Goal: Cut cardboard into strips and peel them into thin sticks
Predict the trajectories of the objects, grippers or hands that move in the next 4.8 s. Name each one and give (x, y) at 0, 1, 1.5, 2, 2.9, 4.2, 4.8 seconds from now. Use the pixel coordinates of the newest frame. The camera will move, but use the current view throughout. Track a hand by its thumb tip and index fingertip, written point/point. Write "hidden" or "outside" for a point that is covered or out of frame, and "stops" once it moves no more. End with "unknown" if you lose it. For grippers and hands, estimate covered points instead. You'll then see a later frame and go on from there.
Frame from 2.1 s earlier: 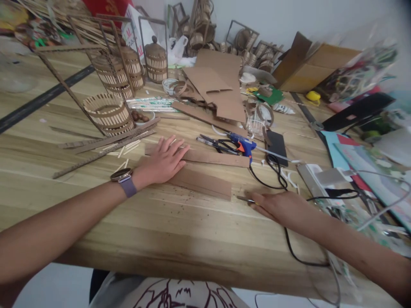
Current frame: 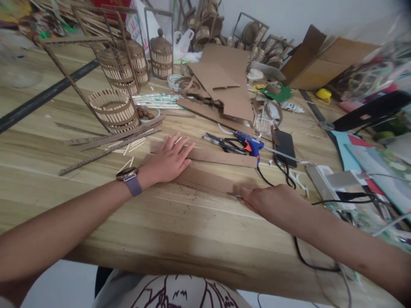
black and yellow utility knife: hidden (206, 184) (195, 181) (242, 198) (236, 187) (180, 178) (182, 179)
left hand: (189, 160)/(193, 145) (189, 159)/(192, 143) (189, 159)/(192, 144) (188, 159)/(192, 145) (177, 153)/(183, 140) (183, 154)/(187, 141) (184, 154)/(187, 144)

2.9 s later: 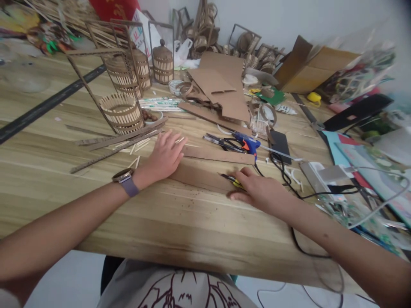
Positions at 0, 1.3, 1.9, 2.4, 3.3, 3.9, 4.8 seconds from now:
black and yellow utility knife: (236, 182) (183, 175) (185, 176) (186, 177) (191, 178) (194, 179) (183, 176)
right hand: (230, 192)/(231, 177) (188, 176)/(184, 170) unknown

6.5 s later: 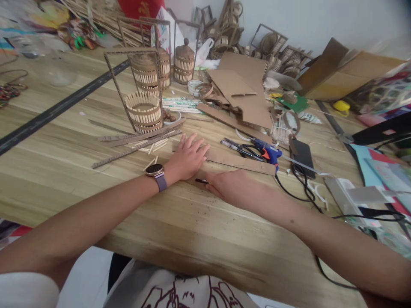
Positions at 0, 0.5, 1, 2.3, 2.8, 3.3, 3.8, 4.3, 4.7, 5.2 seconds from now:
black and yellow utility knife: (205, 182) (214, 187) (251, 203) (280, 229) (266, 220) (233, 192) (229, 190) (231, 194) (234, 196) (244, 211)
wide scored cardboard strip: (203, 175) (203, 175) (203, 175) (214, 170) (201, 173) (206, 180) (207, 185) stops
left hand: (204, 157)/(208, 147) (203, 158)/(208, 148) (204, 158)/(209, 148) (212, 178)/(214, 176) (196, 180)/(194, 184) (219, 159)/(218, 152) (225, 166)/(225, 147) (224, 164)/(223, 147) stops
right hand: (208, 185)/(211, 186) (222, 187)/(221, 189) (256, 205)/(253, 204) (244, 204)/(242, 196) (231, 201)/(231, 197) (229, 193)/(230, 192) (228, 192)/(229, 194) (237, 198)/(234, 198) (239, 200)/(237, 203) (257, 216)/(245, 211)

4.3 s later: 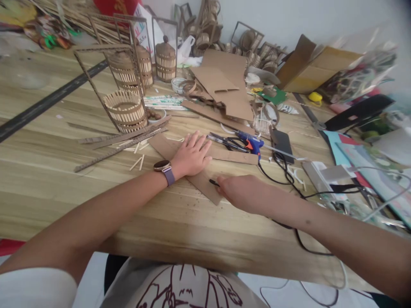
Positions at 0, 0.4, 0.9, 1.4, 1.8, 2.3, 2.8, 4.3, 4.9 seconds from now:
black and yellow utility knife: (217, 184) (219, 186) (230, 199) (239, 200) (213, 180) (223, 191) (253, 199) (265, 188) (265, 188)
wide scored cardboard strip: (195, 178) (195, 178) (195, 178) (195, 178) (195, 178) (195, 178) (195, 178) (197, 190) (195, 191)
left hand: (211, 157)/(210, 142) (210, 157)/(209, 141) (209, 157)/(209, 142) (210, 157)/(210, 141) (211, 156)/(210, 140) (210, 156)/(209, 140) (209, 154)/(210, 141) (185, 198)/(181, 199) (186, 199)/(179, 198)
right hand: (224, 188)/(222, 189) (226, 190)/(225, 193) (243, 203)/(233, 200) (242, 206)/(243, 209) (214, 183)/(218, 185) (234, 194)/(228, 195) (253, 204)/(254, 202) (229, 208)/(224, 208) (217, 207)/(224, 206)

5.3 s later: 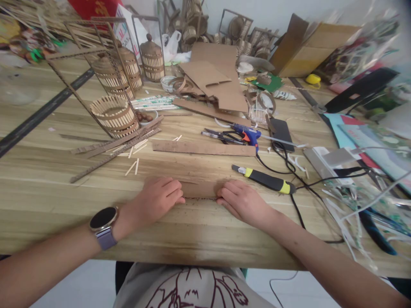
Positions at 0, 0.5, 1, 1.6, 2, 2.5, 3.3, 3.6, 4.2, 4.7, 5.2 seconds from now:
black and yellow utility knife: (265, 180) (265, 180) (265, 180) (265, 180) (265, 180) (265, 180) (265, 180) (258, 179) (256, 164) (259, 161) (261, 161)
wide scored cardboard strip: (194, 189) (195, 187) (194, 188) (194, 186) (194, 186) (194, 184) (202, 188) (207, 185) stops
left hand: (185, 197)/(178, 199) (186, 191)/(180, 196) (189, 184)/(191, 169) (191, 185)/(192, 165) (192, 189)/(192, 167) (193, 192)/(193, 173) (195, 199)/(191, 174) (194, 196)/(191, 174) stops
right hand: (217, 199)/(220, 201) (217, 194)/(219, 198) (222, 187)/(214, 189) (220, 187)/(214, 188) (221, 186)/(213, 187) (221, 187)/(213, 186) (219, 184)/(218, 189) (251, 178)/(250, 170) (266, 151)/(252, 156) (267, 152)/(255, 154) (274, 152)/(258, 158)

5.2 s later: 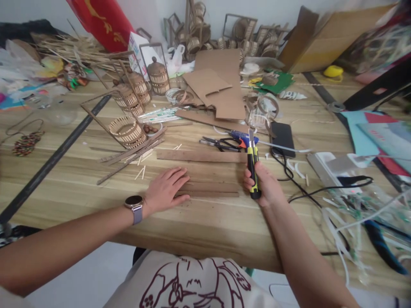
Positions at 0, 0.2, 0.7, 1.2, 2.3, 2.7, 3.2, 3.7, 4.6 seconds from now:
black and yellow utility knife: (253, 169) (251, 169) (246, 175) (254, 194) (253, 201) (253, 194) (252, 195) (252, 199) (245, 196)
wide scored cardboard strip: (199, 190) (199, 190) (199, 190) (199, 190) (213, 190) (214, 183) stops
left hand: (189, 195)/(188, 178) (189, 195)/(188, 178) (189, 195)/(188, 178) (189, 195)/(188, 178) (197, 207)/(212, 196) (199, 195)/(212, 187) (200, 194)/(213, 187) stops
right hand: (257, 162)/(248, 166) (254, 164)/(246, 168) (248, 169)/(245, 175) (253, 189)/(249, 196) (257, 212)/(247, 194) (252, 203)/(245, 185) (255, 204)/(246, 186) (254, 207)/(245, 188) (248, 205)/(244, 189)

